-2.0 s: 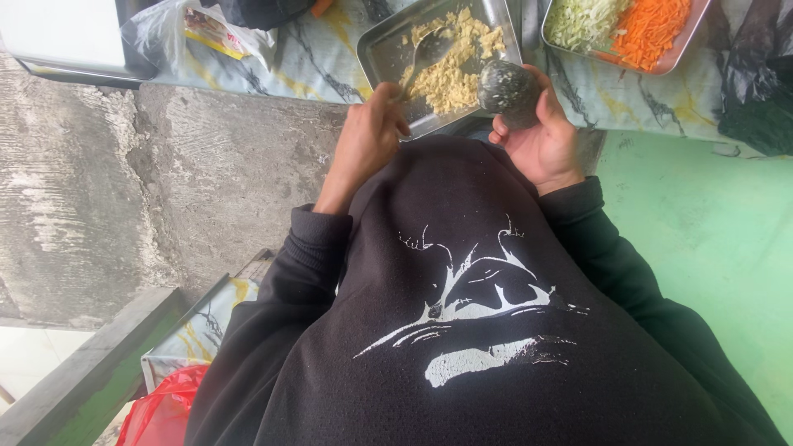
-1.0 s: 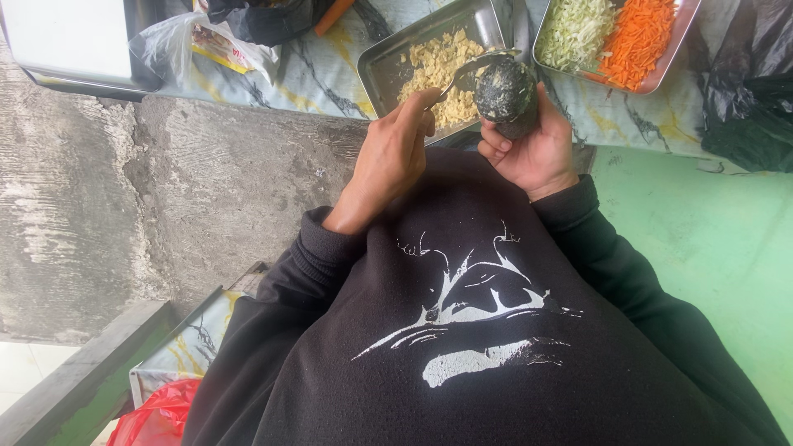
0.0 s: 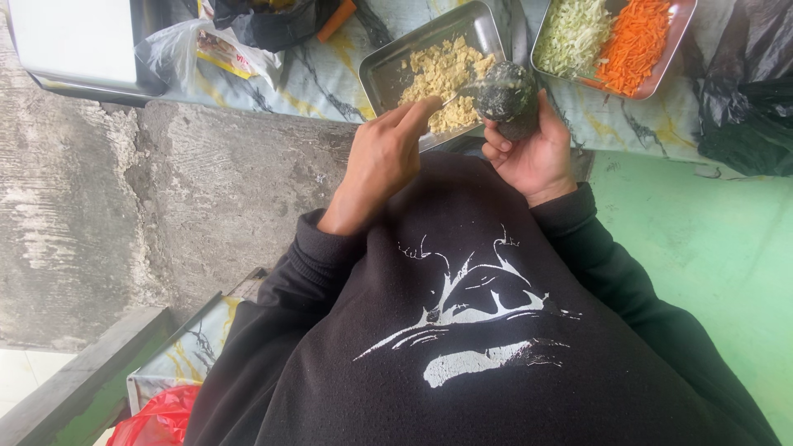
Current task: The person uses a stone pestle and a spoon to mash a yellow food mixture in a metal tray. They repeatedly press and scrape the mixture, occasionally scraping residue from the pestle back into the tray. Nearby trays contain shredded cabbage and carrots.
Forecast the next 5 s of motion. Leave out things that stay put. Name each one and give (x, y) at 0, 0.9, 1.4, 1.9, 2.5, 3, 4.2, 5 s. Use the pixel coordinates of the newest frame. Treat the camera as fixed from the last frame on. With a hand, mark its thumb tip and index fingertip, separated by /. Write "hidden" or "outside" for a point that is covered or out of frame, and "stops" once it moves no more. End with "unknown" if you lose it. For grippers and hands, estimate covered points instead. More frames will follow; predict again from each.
metal spoon: (458, 93) (450, 88) (475, 90) (475, 90) (473, 93) (477, 94) (469, 91) (461, 115)
dark stone pestle: (511, 100) (514, 103) (523, 96) (521, 94) (518, 94) (519, 94) (524, 83) (519, 78)
left hand: (415, 124)/(436, 99) (426, 125)/(438, 109) (463, 138)/(465, 119) (470, 141)/(471, 123) (462, 133)/(465, 116) (461, 136)/(467, 116) (452, 135)/(459, 117) (434, 126)/(442, 113)
right hand: (545, 88)/(504, 97) (545, 94)/(505, 104) (540, 97)/(510, 121) (537, 97)/(501, 134) (539, 96)/(506, 123) (537, 93)/(507, 127) (550, 92)/(512, 112) (551, 89)/(505, 99)

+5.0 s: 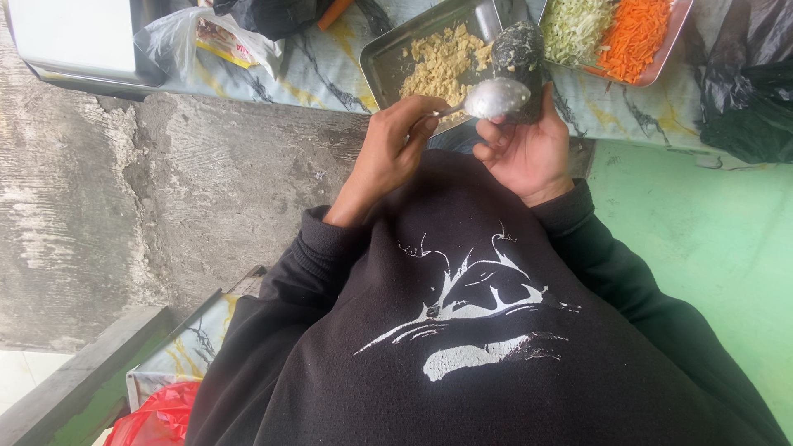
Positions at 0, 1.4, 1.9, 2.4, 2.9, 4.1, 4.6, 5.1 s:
metal spoon: (461, 108) (452, 99) (440, 78) (445, 84) (438, 106) (449, 105) (460, 124) (462, 121)
dark stone pestle: (519, 71) (524, 76) (522, 78) (520, 79) (522, 79) (516, 88) (509, 85) (502, 89)
left hand: (434, 119)/(442, 106) (423, 108)/(433, 95) (415, 92)/(424, 81) (419, 94)/(427, 81) (416, 107)/(421, 101) (406, 100)/(417, 87) (418, 120)/(437, 102) (422, 115)/(439, 98)
right hand: (552, 82)/(505, 91) (556, 85)/(507, 104) (554, 86)/(507, 109) (553, 85)/(505, 111) (555, 85)/(511, 110) (545, 92)/(511, 123) (550, 91)/(496, 110) (545, 101)/(487, 107)

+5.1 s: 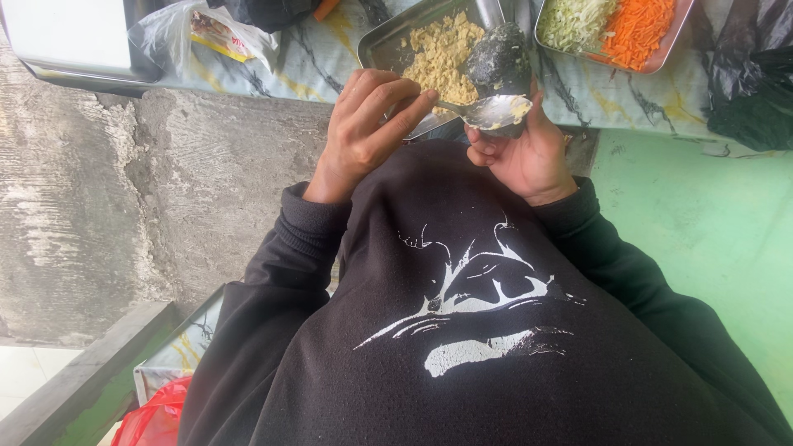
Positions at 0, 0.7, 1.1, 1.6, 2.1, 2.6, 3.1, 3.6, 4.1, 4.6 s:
metal spoon: (460, 110) (453, 100) (455, 91) (461, 105) stops
left hand: (419, 105)/(436, 86) (411, 90)/(425, 76) (412, 87)/(424, 72) (416, 96)/(436, 82) (416, 98)/(433, 88) (410, 97)/(427, 83) (415, 104)/(434, 94) (418, 96)/(435, 87) stops
right hand: (546, 88)/(486, 96) (548, 89)/(490, 92) (546, 89)/(488, 99) (550, 83)/(492, 91) (550, 91)/(495, 92) (548, 100)/(512, 69) (554, 94)/(511, 76) (548, 93)/(489, 106) (546, 96)/(491, 100) (541, 106)/(498, 80)

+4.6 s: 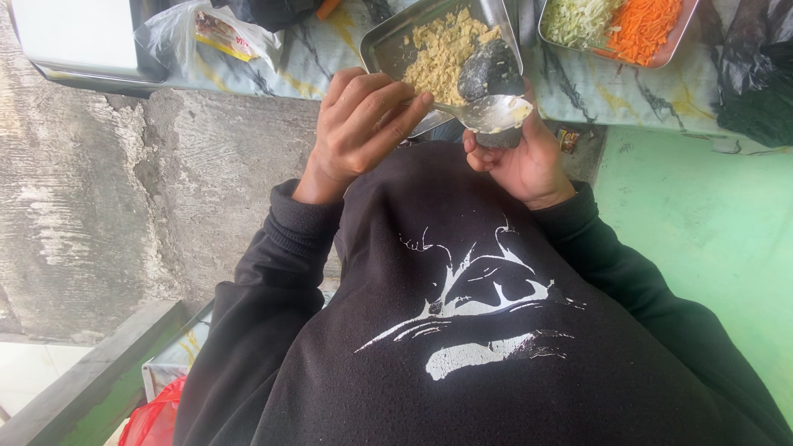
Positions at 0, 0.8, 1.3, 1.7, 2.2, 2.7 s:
metal spoon: (456, 111) (445, 93) (437, 73) (463, 104) (442, 84) (425, 73)
left hand: (414, 100)/(430, 91) (398, 80)/(412, 72) (395, 70)/(401, 63) (420, 111)/(428, 103) (407, 100)/(416, 87) (406, 100)/(413, 82)
right hand: (539, 106)/(496, 81) (543, 101)/(509, 76) (545, 102)/(516, 72) (515, 97)/(518, 65) stops

